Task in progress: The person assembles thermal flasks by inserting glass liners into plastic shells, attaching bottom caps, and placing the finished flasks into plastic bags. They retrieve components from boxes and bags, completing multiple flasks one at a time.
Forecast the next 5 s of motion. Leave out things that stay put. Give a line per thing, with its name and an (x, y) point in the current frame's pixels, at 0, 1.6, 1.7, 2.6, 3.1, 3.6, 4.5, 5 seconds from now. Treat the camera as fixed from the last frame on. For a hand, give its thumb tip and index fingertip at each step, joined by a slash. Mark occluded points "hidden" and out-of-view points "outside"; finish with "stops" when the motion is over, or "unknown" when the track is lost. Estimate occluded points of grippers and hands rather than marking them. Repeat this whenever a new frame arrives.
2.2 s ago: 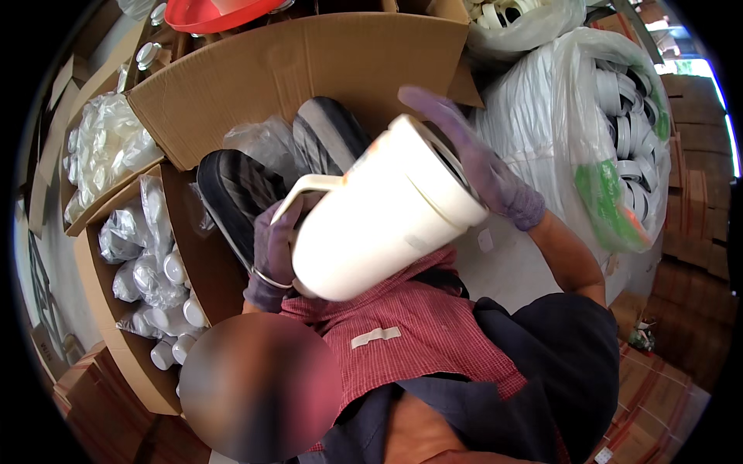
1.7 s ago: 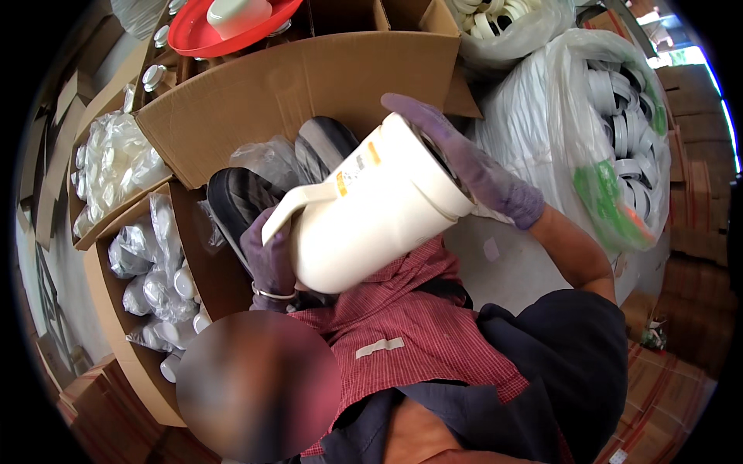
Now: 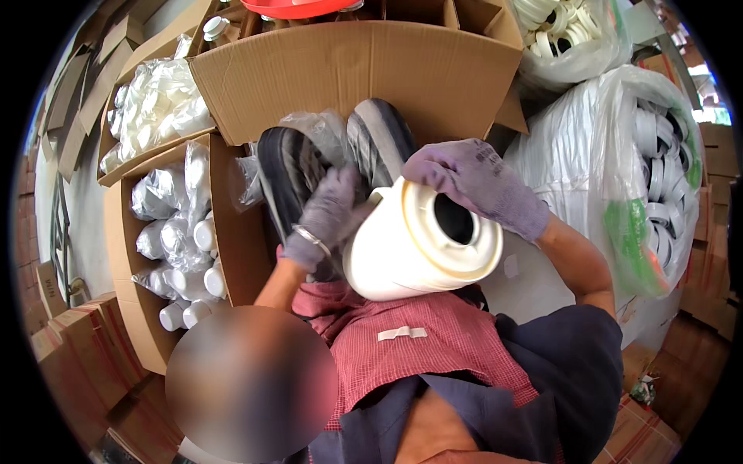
cream thermal flask with handle: (418, 241) (341, 242) (336, 248) (346, 243) (380, 230) (376, 220) (418, 257) (425, 195)
left hand: (369, 196)/(357, 178) (317, 211)/(290, 216) (284, 217)/(284, 249) (333, 198)/(321, 184) (359, 215)/(382, 206) (360, 159)/(340, 176) (362, 239)/(370, 227) (397, 202)/(405, 184)
right hand: (419, 178)/(420, 167) (297, 135)/(305, 176) (272, 165)/(284, 186) (324, 137)/(320, 178) (385, 157)/(383, 160) (406, 124)/(393, 159) (482, 234)/(474, 197) (479, 183)/(472, 164)

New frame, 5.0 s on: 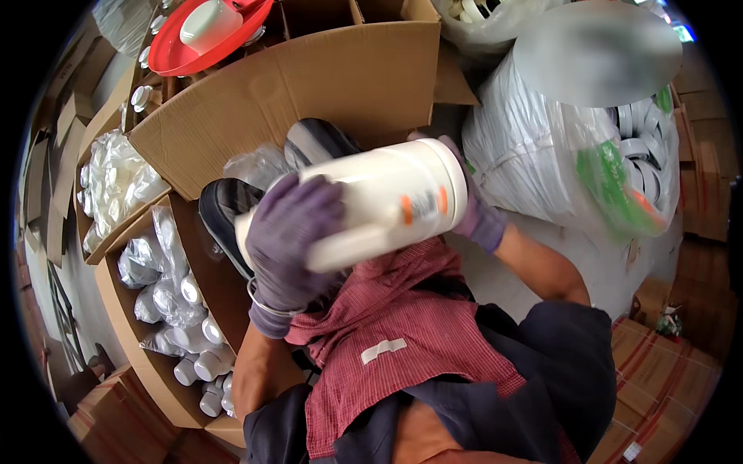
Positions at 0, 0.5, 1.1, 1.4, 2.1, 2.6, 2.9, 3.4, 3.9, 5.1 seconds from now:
cream thermal flask with handle: (366, 206) (363, 188) (357, 189) (357, 202) (317, 166) (238, 220) (236, 219) (251, 209) (238, 196) (118, 154)
cream cup lid: (211, 26) (211, 26) (211, 26) (211, 26) (211, 26) (211, 26) (211, 26) (211, 26) (211, 26) (165, 24)
red pronged tool: hidden (247, 5) (247, 5) (247, 5) (247, 5) (245, 8) (230, 19) (183, 170) (253, 107) hidden
left hand: (333, 225)/(335, 205) (312, 213)/(316, 194) (298, 207)/(302, 189) (282, 210)/(297, 201) (236, 196)/(241, 184) (185, 251)/(205, 236) (200, 247)/(211, 230) (194, 222)/(205, 202) (173, 244)/(176, 234) (153, 161)/(129, 160)
right hand: (424, 175)/(412, 157) (426, 149)/(413, 123) (412, 140)/(393, 112) (432, 194)/(381, 89) (405, 114)/(378, 94) (256, 11)/(231, 2) (254, 3)/(236, 2) (212, 174)/(191, 162) (250, 117)/(258, 118) (190, 34)/outside

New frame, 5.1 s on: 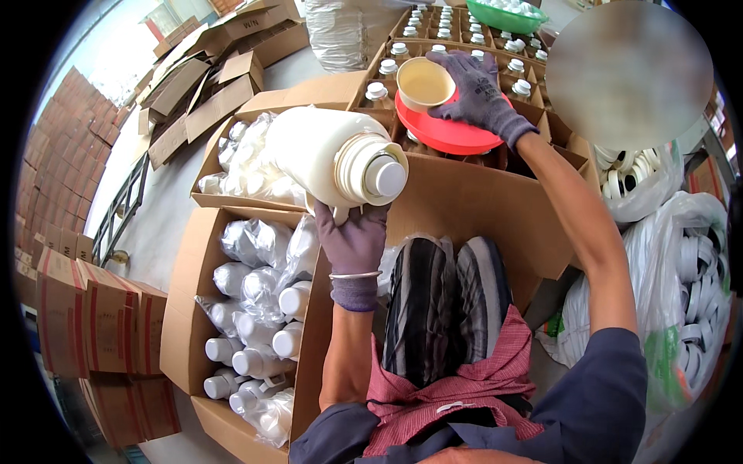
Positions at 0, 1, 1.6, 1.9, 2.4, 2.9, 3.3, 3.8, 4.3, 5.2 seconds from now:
cream thermal flask with handle: (331, 157) (410, 164) (414, 181) (510, 304) (472, 349) (470, 352) (470, 352) (470, 352) (470, 352) (375, 379)
cream cup lid: (424, 85) (485, 267) (488, 284) (500, 210) (493, 281) (480, 282) (480, 282) (480, 282) (480, 282) (292, 366)
clear plastic bag: hidden hidden hidden hidden (367, 274) (309, 260) (447, 197) (468, 198) (474, 281) (324, 391)
left hand: (377, 196)/(341, 172) (424, 243)/(419, 217) (438, 243)/(437, 230) (469, 234)/(469, 211) (365, 305)/(357, 283) (284, 240)/(294, 220) (411, 306)/(406, 225) (433, 215)/(444, 217) (391, 342)/(407, 332) (337, 404)/(342, 398)
right hand: (435, 109)/(430, 58) (507, 241)/(453, 263) (530, 255)/(482, 264) (526, 190)/(498, 197) (494, 242)/(489, 261) (397, 231)/(387, 212) (501, 128)/(482, 131) (488, 228)/(492, 191) (511, 333)/(518, 326) (533, 379)/(527, 370)

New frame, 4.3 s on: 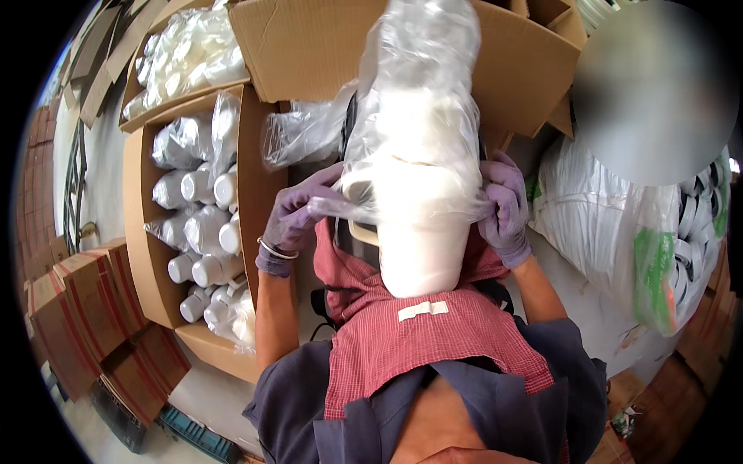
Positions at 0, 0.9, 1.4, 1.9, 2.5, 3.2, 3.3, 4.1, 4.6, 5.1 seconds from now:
cream thermal flask with handle: (423, 220) (318, 259) (223, 299) (252, 286) (243, 282) hidden hidden hidden hidden hidden
cream cup lid: (420, 128) (224, 265) (181, 324) hidden hidden hidden hidden hidden hidden hidden
clear plastic bag: (416, 122) (267, 284) (219, 309) (247, 294) (242, 284) hidden hidden hidden hidden hidden
lavender flask shell: hidden hidden hidden hidden hidden hidden (129, 260) (397, 108) (375, 80) (413, 198)
lavender cup lid: hidden hidden hidden hidden hidden hidden hidden (483, 186) (500, 194) (488, 100)
left hand: (315, 212)/(341, 196) (286, 296)/(290, 287) (230, 327)/(229, 320) (254, 309)/(260, 310) (251, 270)/(246, 267) (343, 223)/(343, 212) (344, 226)/(346, 215) (310, 71)/(283, 38) (298, 17)/(314, 26) (357, 134)/(375, 128)
right hand: (476, 194)/(484, 185) (508, 252)/(501, 240) (519, 241)/(513, 234) (531, 244)/(527, 240) (509, 277)/(508, 274) (496, 136)/(497, 124) (443, 134)/(441, 112) (471, 203)/(497, 148) (484, 215)/(489, 232) (499, 121)/(514, 84)

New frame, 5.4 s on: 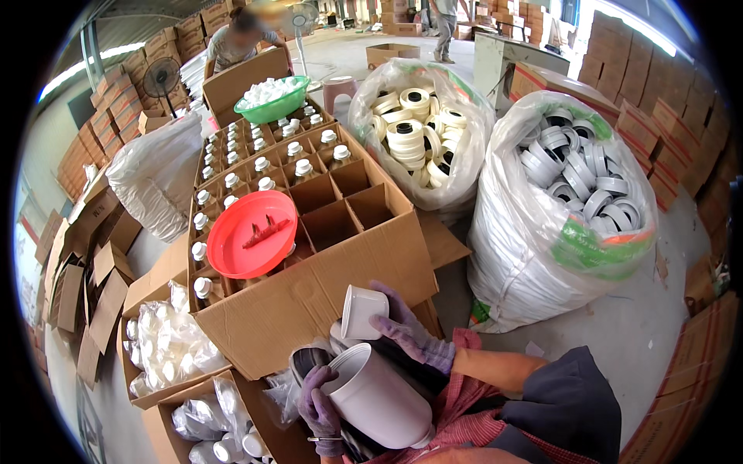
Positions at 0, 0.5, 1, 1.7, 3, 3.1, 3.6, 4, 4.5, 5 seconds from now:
lavender cup lid: (365, 313) (359, 324) (362, 324) (359, 322) (360, 322) (361, 322) (361, 321) (362, 321) (352, 323) (258, 219)
right hand: (373, 320)/(373, 285) (365, 330)/(362, 300) (370, 325)/(366, 300) (368, 321)/(364, 299) (371, 318)/(364, 301) (372, 319)/(365, 302) (372, 319)/(363, 302) (372, 317)/(363, 303) (364, 321)/(359, 302) (260, 232)/(253, 191)

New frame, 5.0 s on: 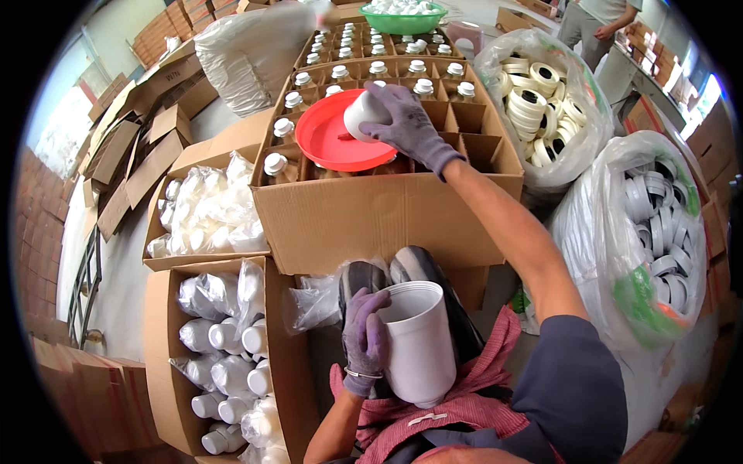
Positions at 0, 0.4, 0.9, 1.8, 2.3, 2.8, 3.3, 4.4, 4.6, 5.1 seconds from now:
red plastic dish: (348, 132) (351, 133) (453, 107) (467, 124) stops
lavender flask shell: (416, 343) (415, 341) (416, 341) (409, 337) (409, 337) (391, 358) (358, 355) (377, 273) (371, 261) (400, 324)
lavender cup lid: (368, 115) (366, 117) (469, 97) (489, 118) stops
silver glass liner: hidden hidden (386, 160) (381, 133) (373, 198) (334, 324) (384, 343) (405, 248) (425, 226) (376, 294)
left hand: (373, 315)/(383, 294) (377, 317)/(385, 293) (373, 316)/(383, 292) (324, 205)/(336, 195) (289, 200)/(314, 183) (318, 321)/(308, 287) (315, 353)/(316, 331) (368, 301)/(367, 291) (346, 299)/(341, 287) (378, 312)/(366, 292)
right hand: (364, 128)/(372, 84) (359, 171)/(346, 137) (447, 151)/(441, 132) (375, 122)/(388, 88) (427, 230)/(438, 178) (467, 403)/(458, 362) (407, 397)/(361, 318) (348, 277)/(328, 193) (380, 270)/(365, 181) (459, 339)/(462, 314)

